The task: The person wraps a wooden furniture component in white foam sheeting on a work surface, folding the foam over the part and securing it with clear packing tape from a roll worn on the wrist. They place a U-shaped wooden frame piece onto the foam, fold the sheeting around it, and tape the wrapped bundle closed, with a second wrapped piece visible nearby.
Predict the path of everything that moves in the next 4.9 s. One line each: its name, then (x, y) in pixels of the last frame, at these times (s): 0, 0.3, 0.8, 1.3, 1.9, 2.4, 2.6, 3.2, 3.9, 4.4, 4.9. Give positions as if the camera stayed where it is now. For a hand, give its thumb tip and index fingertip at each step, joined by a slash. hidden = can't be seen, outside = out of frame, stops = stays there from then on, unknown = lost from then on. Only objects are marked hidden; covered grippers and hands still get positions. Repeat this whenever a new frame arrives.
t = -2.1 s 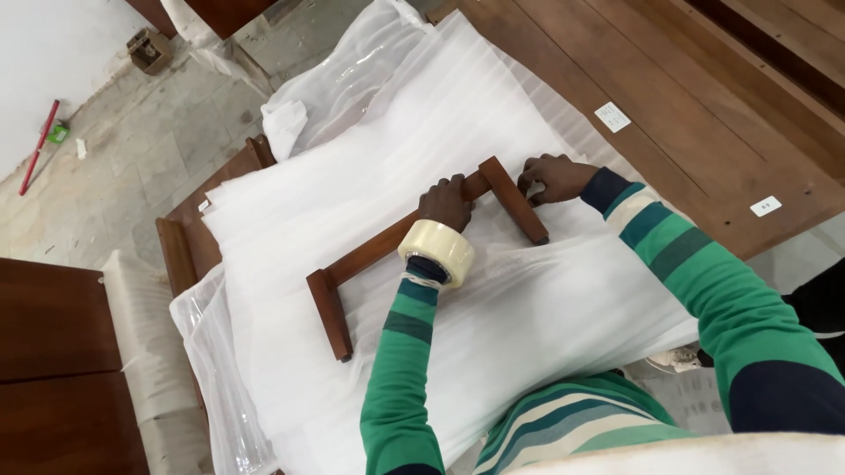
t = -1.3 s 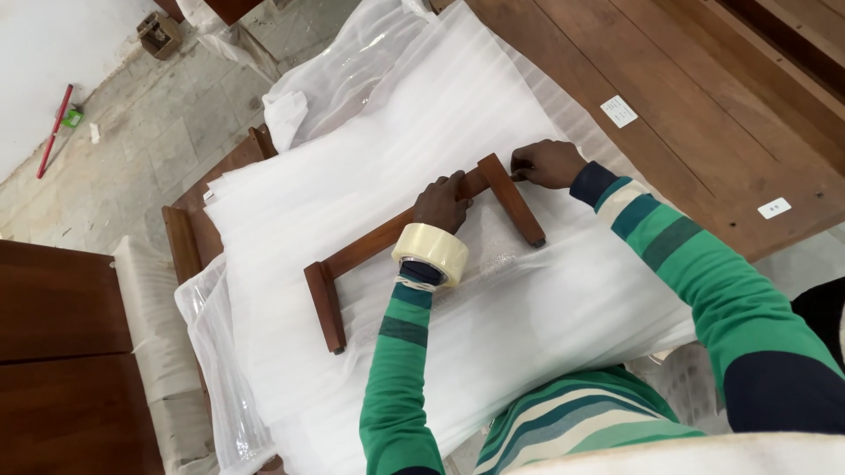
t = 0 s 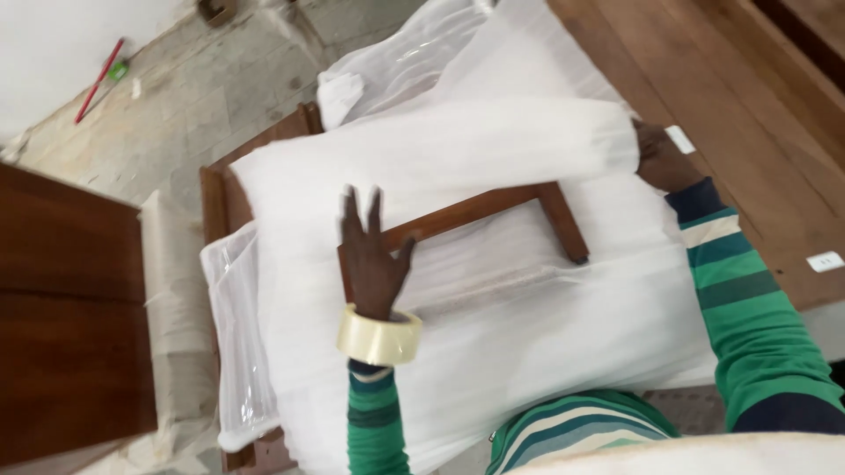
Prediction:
white foam wrapping sheet: (436, 165) (407, 177) (413, 191) (412, 240) (466, 253) (461, 248) (473, 238) (472, 235) stops
roll of clear packing tape: (379, 335) (332, 281) (317, 253) (351, 382) (390, 402) (392, 400) (403, 409) (395, 423) (413, 381) (392, 359) (453, 206)
left hand: (419, 235)/(377, 190) (390, 219)/(358, 159) (382, 204)/(348, 152) (404, 298)/(421, 279) (438, 331)/(454, 313) (430, 325)/(438, 319) (444, 328)/(444, 316) (433, 329)/(413, 308) (451, 294)/(448, 283) (448, 259)/(448, 253) (488, 160)/(501, 142)
right hand: (618, 151)/(615, 145) (620, 180)/(606, 167) (602, 192)/(598, 173) (719, 126)/(748, 111) (563, 295)/(549, 293) (489, 318)/(467, 296) (473, 304)/(445, 291) (483, 298)/(455, 298) (463, 300)/(456, 291) (454, 241)/(452, 228) (459, 249)/(477, 216)

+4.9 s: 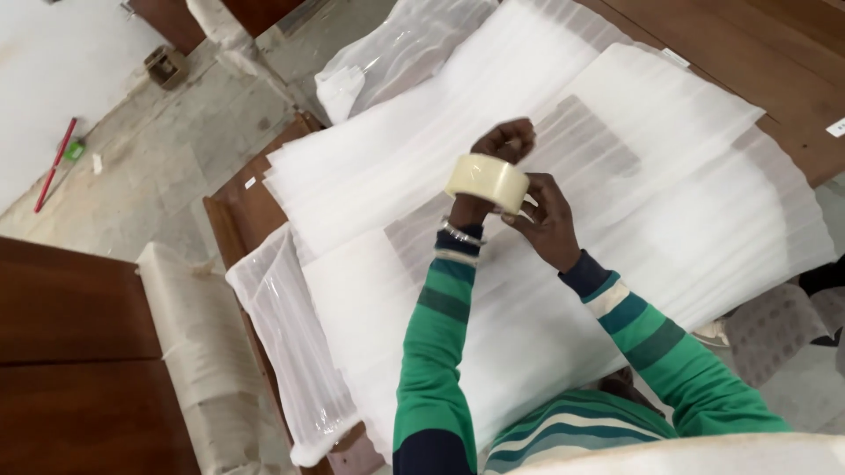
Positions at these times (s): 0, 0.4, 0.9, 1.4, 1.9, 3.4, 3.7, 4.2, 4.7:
white foam wrapping sheet: (508, 205) (508, 205) (508, 205) (508, 205) (508, 205) (490, 185) (490, 188) (491, 193) (482, 202)
roll of clear packing tape: (487, 183) (500, 177) (500, 177) (500, 177) (540, 237) (566, 292) (561, 292) (577, 300) (573, 298)
left hand: (509, 137)/(516, 120) (461, 189)/(461, 192) (464, 163)/(465, 160) (476, 157)/(466, 142) (466, 129)/(466, 141) (500, 268)/(492, 241) (518, 241)/(516, 220) (519, 246)/(530, 240) (543, 254)/(543, 242)
right hand: (501, 223)/(512, 187) (505, 211)/(527, 177) (505, 212)/(522, 179) (502, 211)/(521, 176) (522, 251)/(534, 200) (545, 276)/(542, 269) (547, 268)/(538, 266) (545, 272)/(555, 260) (540, 274)/(550, 270)

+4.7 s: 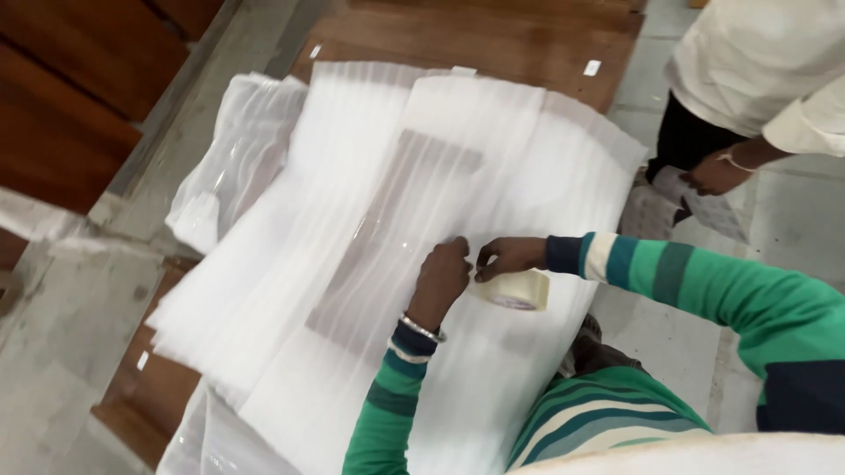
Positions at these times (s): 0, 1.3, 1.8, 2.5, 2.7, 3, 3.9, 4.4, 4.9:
white foam wrapping sheet: (396, 244) (398, 244) (388, 246) (397, 224) (400, 217) (400, 218) (409, 192) (401, 190) (406, 180)
roll of clear packing tape: (514, 289) (523, 289) (492, 294) (544, 271) (499, 269) (478, 277) (449, 267) stops
left hand: (470, 264)/(464, 254) (478, 262)/(476, 266) (459, 266)/(459, 267) (475, 266)/(456, 240) (465, 269)/(454, 251) (460, 304)/(455, 291) (391, 293)/(357, 314) (392, 313)/(365, 337) (351, 337)/(328, 373)
right hand: (477, 282)/(484, 275) (485, 276)/(480, 286) (479, 312)/(480, 309) (543, 268)/(531, 264) (513, 296)/(495, 284) (510, 325)/(464, 307) (324, 310)/(310, 311) (338, 315)/(336, 315) (359, 320)/(327, 316)

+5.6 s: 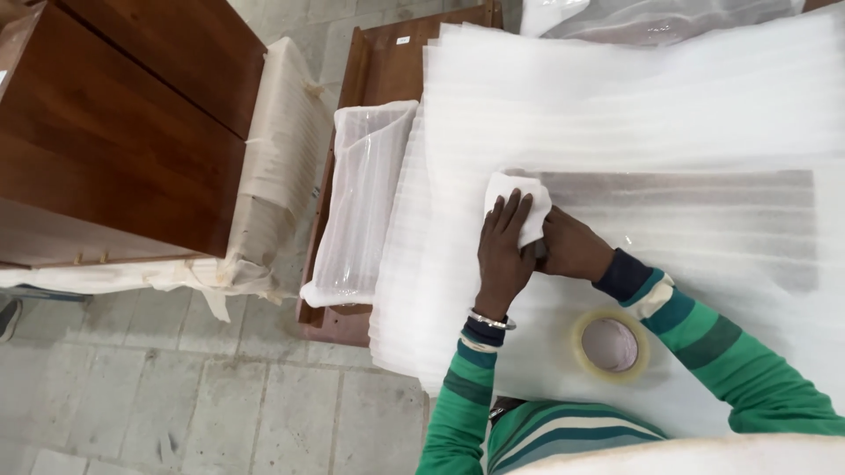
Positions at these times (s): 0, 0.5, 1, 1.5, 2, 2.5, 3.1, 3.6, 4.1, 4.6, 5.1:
white foam wrapping sheet: (660, 222) (643, 236) (636, 226) (654, 228) (656, 228) (656, 228) (656, 228) (642, 226) (621, 221) stops
roll of clear packing tape: (609, 344) (592, 346) (584, 258) (527, 208) (527, 214) (548, 210) (534, 207) (564, 207) (769, 234) (765, 245) (741, 218)
left hand: (526, 236)/(521, 194) (553, 246)/(531, 207) (570, 253)/(549, 218) (579, 266)/(574, 250) (487, 209)/(493, 214) (475, 207)/(477, 217) (473, 216)/(466, 201) (542, 263)/(498, 201) (583, 262)/(526, 199) (690, 283)/(660, 208) (668, 281)/(650, 216)
right hand: (526, 260)/(519, 212) (602, 393)/(581, 355) (612, 267)/(597, 236) (556, 182)/(542, 178) (551, 193)/(539, 186) (529, 197)/(543, 181) (537, 206)/(543, 188) (547, 198)/(536, 177) (711, 227)/(732, 195) (704, 220)/(719, 193) (753, 254)/(765, 203)

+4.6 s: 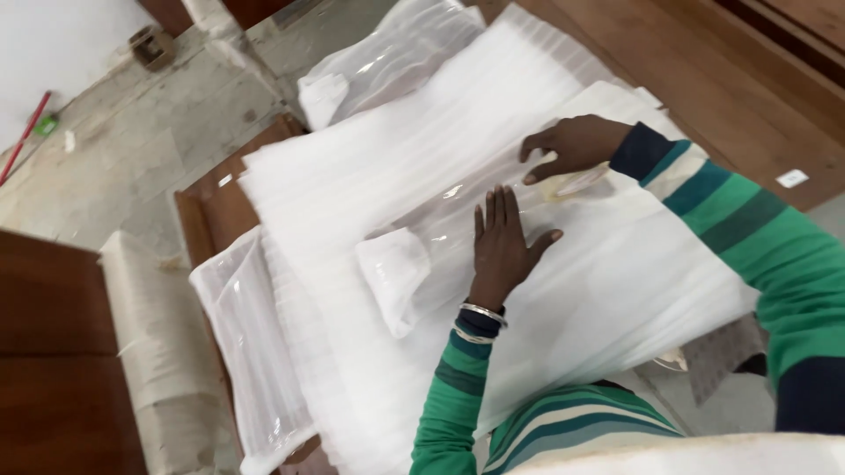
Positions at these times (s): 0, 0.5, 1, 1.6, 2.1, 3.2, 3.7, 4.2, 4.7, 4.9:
white foam wrapping sheet: (486, 223) (481, 221) (479, 221) (481, 221) (471, 225) (466, 240) (468, 236) (462, 236) (466, 235) (468, 228)
roll of clear packing tape: (576, 178) (541, 173) (534, 164) stops
left hand: (557, 233)/(501, 192) (544, 241)/(499, 201) (542, 245)/(497, 207) (586, 209)/(570, 191) (615, 193)/(592, 198) (578, 183)/(574, 188) (585, 164)/(580, 173) (590, 190)/(577, 191) (595, 189)/(581, 192) (585, 189)/(580, 191)
right hand: (531, 183)/(530, 158) (575, 188)/(556, 149) (587, 180)/(582, 153) (597, 192)/(587, 181) (571, 149)/(558, 101) (625, 240)/(643, 220) (592, 203)/(586, 202) (617, 174)/(610, 169) (599, 158)/(598, 167) (582, 157)/(585, 158)

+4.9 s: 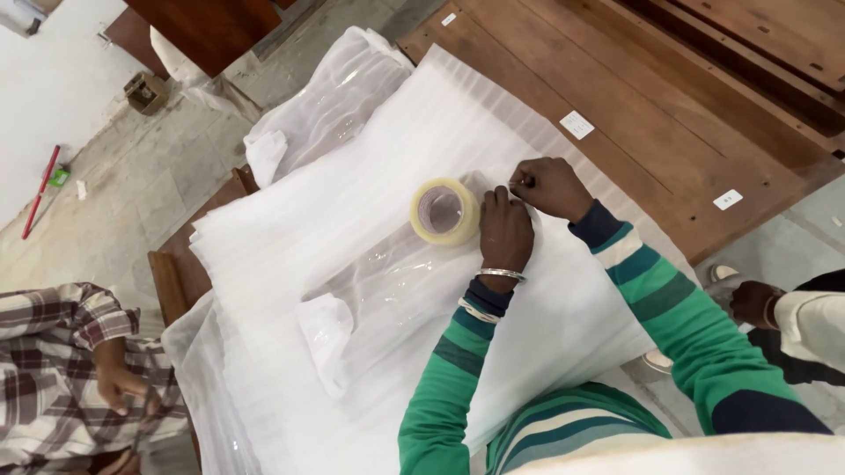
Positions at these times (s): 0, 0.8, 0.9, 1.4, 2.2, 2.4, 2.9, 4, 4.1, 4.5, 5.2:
white foam wrapping sheet: (413, 267) (432, 250) (434, 251) (415, 260) (408, 261) (410, 258) stops
roll of clear packing tape: (444, 212) (444, 212) (444, 212) (444, 212) (459, 194) (495, 167) (513, 166) (554, 163) (555, 165) (548, 174) (547, 181)
left hand: (521, 217)/(517, 219) (552, 214)/(538, 194) (555, 216)/(534, 192) (544, 218)/(522, 213) (523, 208)/(515, 212) (521, 210)/(513, 213) (514, 212)/(501, 210) (503, 219)/(509, 228) (503, 219)/(509, 229) (514, 214)/(506, 218) (460, 231)/(436, 221)
right hand: (513, 186)/(518, 185) (517, 170)/(523, 172) (516, 167)/(526, 173) (492, 184)/(512, 179) (476, 191)/(435, 189) (491, 181)/(471, 190) (500, 178)/(482, 182) (529, 187)/(527, 189) (529, 189)/(527, 190) (529, 201)/(525, 196) (523, 204)/(518, 195)

